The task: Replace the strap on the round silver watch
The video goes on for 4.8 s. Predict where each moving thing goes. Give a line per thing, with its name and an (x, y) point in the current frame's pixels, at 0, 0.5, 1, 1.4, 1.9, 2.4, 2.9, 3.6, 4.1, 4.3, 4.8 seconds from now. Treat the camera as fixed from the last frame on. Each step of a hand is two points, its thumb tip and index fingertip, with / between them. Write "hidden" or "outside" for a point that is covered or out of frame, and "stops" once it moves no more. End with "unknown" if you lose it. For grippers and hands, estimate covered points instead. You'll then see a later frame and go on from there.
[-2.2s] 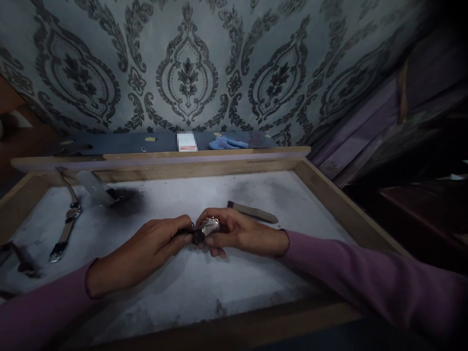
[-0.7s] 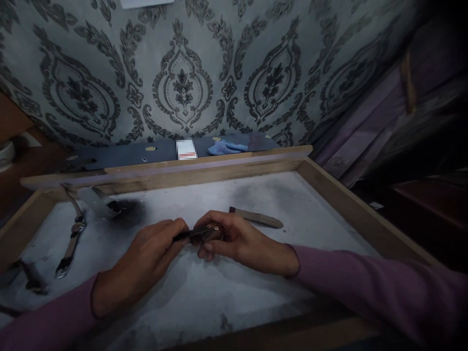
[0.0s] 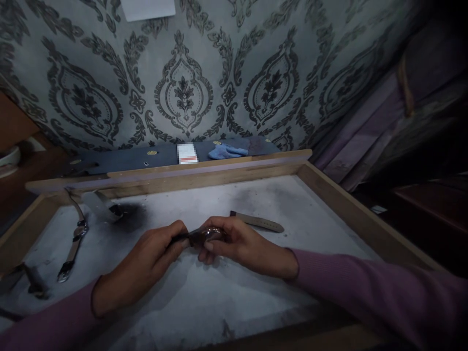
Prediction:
round silver watch case: (212, 234) (210, 240) (210, 243) (209, 247) (208, 247) (208, 247) (208, 246) (208, 241) (211, 238) (211, 241) (204, 241)
brown leather strap with buckle: (196, 240) (194, 247) (193, 251) (192, 254) (192, 255) (193, 252) (193, 251) (192, 248) (183, 253) (181, 257) (186, 250)
flat black pry tool: (184, 236) (181, 239) (184, 240) (184, 239) (185, 240) (185, 239) (186, 238) (184, 236) (187, 227) (181, 227) hidden
left hand: (190, 241)/(188, 253) (194, 245)/(194, 259) (194, 246)/(193, 259) (195, 248)/(198, 259) (195, 249)/(199, 260) (194, 247)/(197, 258) (196, 246)/(193, 258) (194, 245)/(188, 257) (185, 234)/(181, 254) (173, 231)/(172, 243) (192, 251)/(188, 262)
right hand: (201, 246)/(199, 244) (202, 244)/(200, 247) (202, 244)/(203, 242) (200, 243)/(204, 248) (201, 243)/(202, 250) (201, 241)/(205, 247) (200, 243)/(202, 247) (195, 252)/(199, 246) (194, 251)/(200, 241) (197, 252)/(202, 242) (188, 255)/(193, 245)

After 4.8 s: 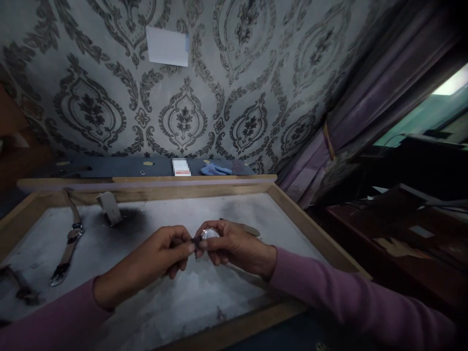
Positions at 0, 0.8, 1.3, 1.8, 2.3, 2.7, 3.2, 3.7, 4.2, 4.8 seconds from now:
brown leather strap with buckle: (195, 243) (193, 241) (194, 239) (193, 237) (191, 235) (190, 233) (188, 232) (189, 233) (191, 234) (191, 238)
left hand: (202, 242)/(194, 254) (199, 239)/(188, 250) (196, 236)/(187, 247) (197, 237)/(189, 246) (193, 235)/(192, 239) (191, 233)/(193, 228) (192, 232)/(193, 230) (192, 232)/(193, 230) (192, 236)/(195, 234) (195, 237)/(198, 240)
right hand: (199, 245)/(199, 240) (203, 232)/(198, 240) (203, 231)/(198, 238) (203, 241)/(199, 235) (203, 238)/(199, 229) (202, 237)/(199, 234) (201, 234)/(201, 237) (201, 237)/(201, 238) (203, 238)/(202, 239) (202, 238)/(205, 244)

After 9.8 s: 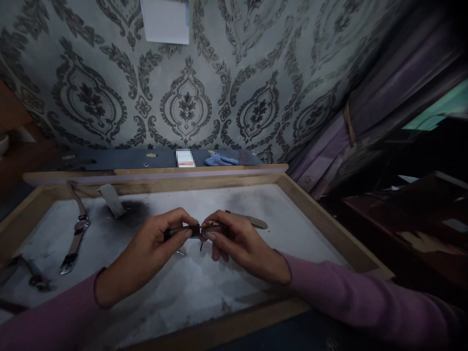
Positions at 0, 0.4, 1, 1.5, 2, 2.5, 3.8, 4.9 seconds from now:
round silver watch case: (211, 229) (211, 227) (212, 229) (211, 228) (212, 227) (211, 224) (219, 214) (218, 215)
brown leather strap with buckle: (193, 230) (193, 231) (194, 233) (195, 233) (193, 227) (191, 224) (199, 211) (196, 210)
left hand: (195, 231)/(202, 234) (196, 232)/(203, 236) (198, 234)/(203, 242) (196, 232)/(203, 236) (194, 228)/(200, 231) (192, 222)/(195, 224) (204, 212)/(201, 212) (200, 208)/(198, 202)
right hand: (205, 233)/(204, 235) (205, 231)/(204, 235) (201, 231)/(206, 232) (202, 235)/(201, 234) (205, 235)/(202, 227) (204, 231)/(204, 225) (211, 220)/(211, 216) (211, 220)/(211, 216)

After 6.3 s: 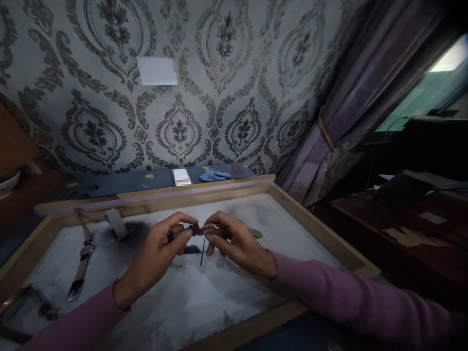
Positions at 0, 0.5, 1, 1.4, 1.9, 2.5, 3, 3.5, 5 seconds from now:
round silver watch case: (211, 229) (211, 231) (212, 232) (210, 231) (212, 231) (211, 231) (212, 231) (212, 232) (220, 223)
left hand: (193, 230)/(198, 227) (194, 234)/(202, 232) (196, 234)/(204, 236) (197, 234)/(205, 236) (198, 239)/(205, 239) (194, 234)/(200, 232) (194, 232)/(199, 232) (194, 234)/(199, 231) (200, 228)/(210, 227)

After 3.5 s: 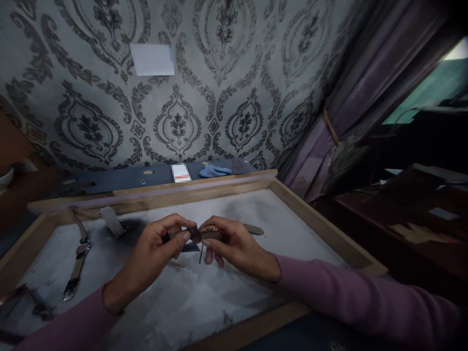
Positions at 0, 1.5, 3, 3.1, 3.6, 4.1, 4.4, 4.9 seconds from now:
round silver watch case: (211, 231) (219, 222) (226, 207) (226, 207) stops
brown leather strap with buckle: (192, 233) (199, 226) (208, 210) stops
left hand: (191, 233)/(197, 229) (198, 227)/(209, 225) (206, 211)/(212, 210) stops
right hand: (200, 242)/(200, 238) (208, 230)/(210, 228) (220, 214)/(216, 211) (220, 215)/(215, 211) (219, 214)/(214, 210) (217, 213)/(212, 209) stops

